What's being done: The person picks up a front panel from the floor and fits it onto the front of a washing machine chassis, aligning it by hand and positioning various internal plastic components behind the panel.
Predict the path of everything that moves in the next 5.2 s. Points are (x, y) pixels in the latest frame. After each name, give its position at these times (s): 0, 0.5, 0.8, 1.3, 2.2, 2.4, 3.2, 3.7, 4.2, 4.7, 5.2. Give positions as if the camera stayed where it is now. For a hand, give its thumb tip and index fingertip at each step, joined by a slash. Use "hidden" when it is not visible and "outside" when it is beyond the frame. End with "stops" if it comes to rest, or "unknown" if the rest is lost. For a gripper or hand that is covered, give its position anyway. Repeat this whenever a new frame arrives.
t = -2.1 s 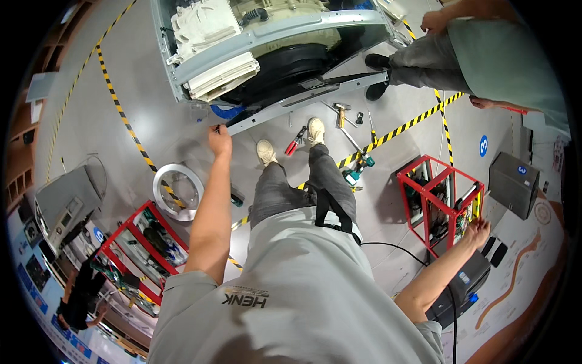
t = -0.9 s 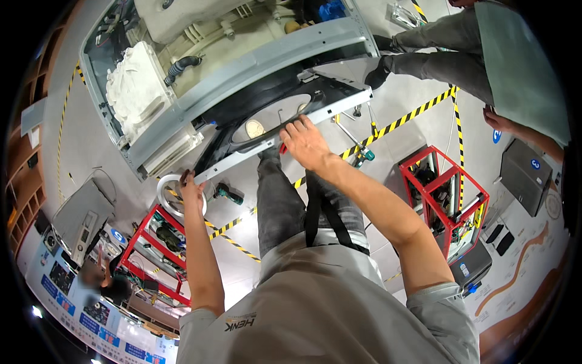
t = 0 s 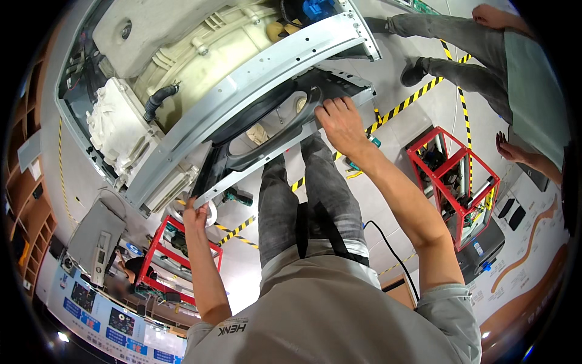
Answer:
gray washing machine front panel: (277, 142) (271, 134) (266, 133) (266, 129) (262, 130) (260, 130) (268, 123) (260, 129) (245, 144) (221, 156) (219, 158)
left hand: (193, 196)/(194, 193) (179, 191)/(180, 187) (168, 187)/(174, 180) (171, 185)/(176, 179) (169, 183)/(172, 176) (169, 183)/(172, 176) (164, 183)/(170, 174) (162, 186)/(169, 174) (182, 172)/(184, 168) (189, 175)/(190, 173) (185, 180)/(188, 173)
right hand: (327, 118)/(323, 111) (319, 108)/(313, 99) (313, 104)/(307, 96) (316, 101)/(309, 91) (309, 94)/(305, 88) (309, 92)/(305, 87) (313, 102)/(307, 82) (336, 85)/(333, 83) (272, 130)/(288, 123) (251, 144)/(244, 122) (260, 136)/(254, 122)

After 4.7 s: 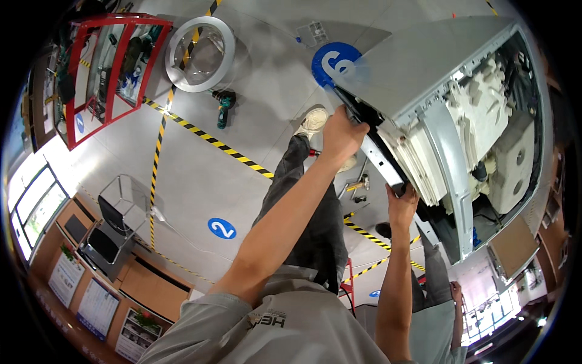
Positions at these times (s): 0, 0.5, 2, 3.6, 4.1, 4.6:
gray washing machine front panel: (384, 166) (379, 161) (357, 117) (363, 138) stops
left hand: (363, 126)/(350, 112) (369, 130)/(350, 110) (373, 137)/(357, 108) (338, 91)/(340, 93) (331, 91)/(333, 98) (337, 98)/(338, 96)
right hand: (388, 188)/(408, 181) (393, 193)/(405, 188) (397, 192)/(411, 188) (388, 242)/(408, 229) (393, 236)/(412, 219) (403, 215)/(418, 207)

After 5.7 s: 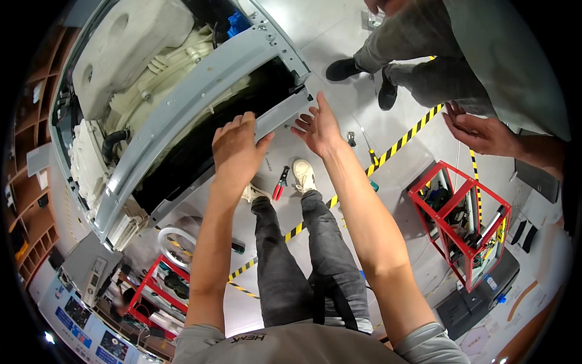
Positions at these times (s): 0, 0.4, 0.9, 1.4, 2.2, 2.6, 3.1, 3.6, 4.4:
gray washing machine front panel: (259, 130) (261, 131) (217, 177) (223, 173) (231, 168) (207, 184) (198, 182) (220, 166) (216, 166)
left hand: (270, 136)/(252, 125) (271, 136)/(250, 134) (270, 143)/(259, 129) (272, 142)/(267, 128) (175, 238)/(168, 235) (143, 239)/(144, 234) (141, 212)/(153, 202) (146, 205)/(154, 195) (147, 209)/(160, 201)
right hand: (319, 94)/(311, 110) (310, 89)/(294, 97) (311, 93)/(292, 89) (314, 88)/(292, 87) (328, 157)/(331, 154) (353, 198)/(354, 193) (372, 286)/(373, 283) (382, 296)/(381, 292) (395, 300)/(394, 296)

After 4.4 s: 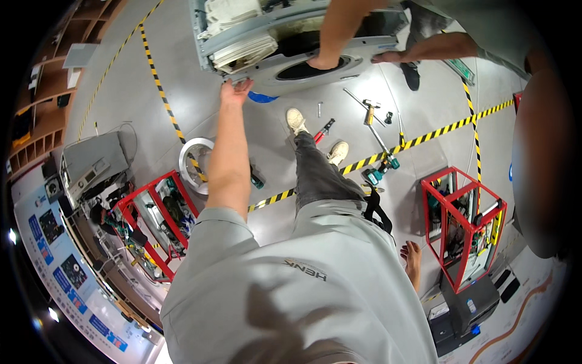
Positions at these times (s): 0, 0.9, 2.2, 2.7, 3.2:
left hand: (227, 79)/(238, 81) (228, 77)/(232, 82) (283, 57)/(287, 58) stops
right hand: (408, 242)/(406, 242) (415, 231)/(413, 231) (421, 231)/(419, 231) (417, 231)/(415, 231) (409, 236)/(408, 236)

